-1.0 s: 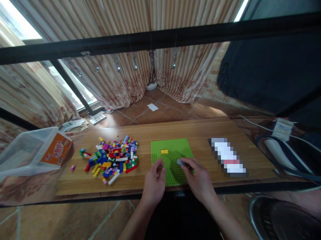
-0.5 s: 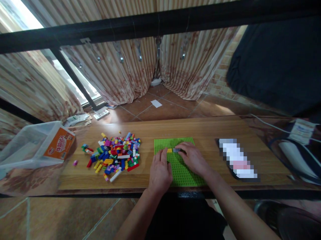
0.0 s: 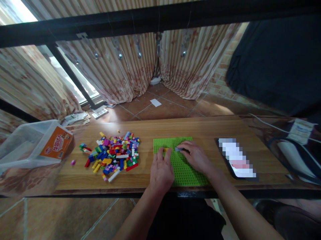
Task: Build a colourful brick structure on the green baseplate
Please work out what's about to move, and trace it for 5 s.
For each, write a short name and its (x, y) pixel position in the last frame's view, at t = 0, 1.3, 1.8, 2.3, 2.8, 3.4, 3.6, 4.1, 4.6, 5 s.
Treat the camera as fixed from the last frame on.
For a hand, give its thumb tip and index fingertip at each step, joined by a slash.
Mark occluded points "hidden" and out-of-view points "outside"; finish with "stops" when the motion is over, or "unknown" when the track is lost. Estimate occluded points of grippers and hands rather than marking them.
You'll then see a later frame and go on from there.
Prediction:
small light blue brick: hidden hidden hidden hidden hidden hidden hidden (135, 146) (156, 146) (171, 145)
left hand: (168, 163)/(170, 149) (166, 168)/(168, 153) (102, 178)/(102, 171) (108, 165)/(110, 158) (118, 151)/(123, 149) (127, 153)/(128, 154) (129, 154)/(129, 154) (137, 150)/(136, 147) (165, 147)/(170, 146) (170, 147)/(175, 142)

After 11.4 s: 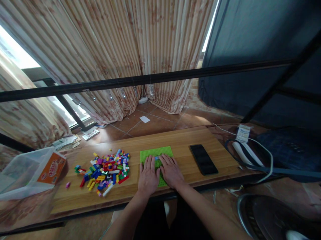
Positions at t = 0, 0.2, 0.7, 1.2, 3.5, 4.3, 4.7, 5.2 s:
left hand: (157, 169)/(155, 158) (158, 169)/(154, 158) (158, 169)/(154, 158) (157, 171)/(154, 159) (149, 168)/(148, 161) (123, 158)/(127, 153) (95, 168)/(102, 159) (105, 161)/(107, 160)

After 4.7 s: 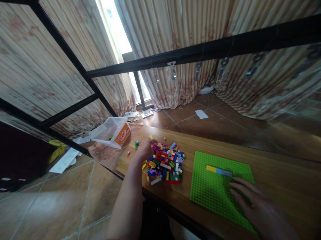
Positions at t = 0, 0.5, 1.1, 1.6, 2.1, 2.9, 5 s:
magenta brick cluster: (156, 145) (156, 143) (225, 182) (228, 184) (225, 183) (215, 180) (177, 164)
small purple brick: hidden hidden (234, 184) (236, 188) (233, 189) (228, 191) hidden
yellow brick: hidden hidden hidden hidden hidden (224, 181) (182, 171)
left hand: (150, 149)/(157, 143) (162, 148)/(162, 148) (230, 190)/(232, 187) (231, 192)/(231, 184) (230, 192)/(229, 185) (231, 186)/(223, 185) (171, 158)/(179, 156)
right hand: (232, 193)/(229, 185) (234, 189)/(229, 183) (231, 189)/(226, 179) (233, 192)/(229, 185) (229, 190)/(223, 185) (231, 187)/(226, 184) (186, 169)/(182, 169)

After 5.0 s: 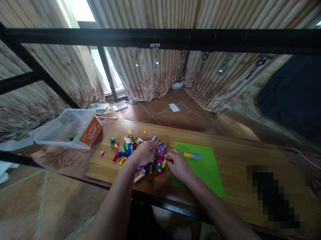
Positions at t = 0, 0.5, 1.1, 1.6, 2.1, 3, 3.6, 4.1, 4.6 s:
small purple brick: hidden (192, 162) (186, 158) (185, 158) (187, 157) stops
yellow brick: (164, 163) (166, 176) stops
left hand: (153, 153)/(160, 149) (171, 158)/(176, 162) (180, 162)/(185, 158) (180, 162)/(186, 159) (177, 163)/(183, 163) (179, 155)/(181, 153) (184, 156)/(184, 153) (183, 156)/(184, 153) (175, 147)/(179, 145)
right hand: (168, 161)/(164, 161) (193, 163)/(190, 160) (189, 158)/(186, 158) (188, 158)/(185, 159) (191, 156)/(188, 157) (195, 153)/(195, 149) (189, 156)/(189, 153) (189, 155)/(188, 153) (203, 179)/(206, 163)

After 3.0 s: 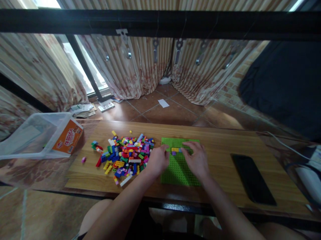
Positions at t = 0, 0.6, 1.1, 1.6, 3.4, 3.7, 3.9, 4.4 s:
green and red brick cluster: (96, 146) (96, 146) (96, 146) (96, 146) (94, 148) (98, 146) (100, 144) (107, 138)
left hand: (167, 152)/(169, 149) (172, 152)/(172, 149) (171, 152)/(172, 149) (162, 145)/(166, 142) (88, 146)/(91, 147) (102, 141)/(99, 148) (100, 145)/(100, 148) (106, 137)/(111, 133)
right hand: (182, 148)/(182, 144) (177, 151)/(177, 148) (176, 151)/(176, 148) (191, 172)/(193, 156) unknown

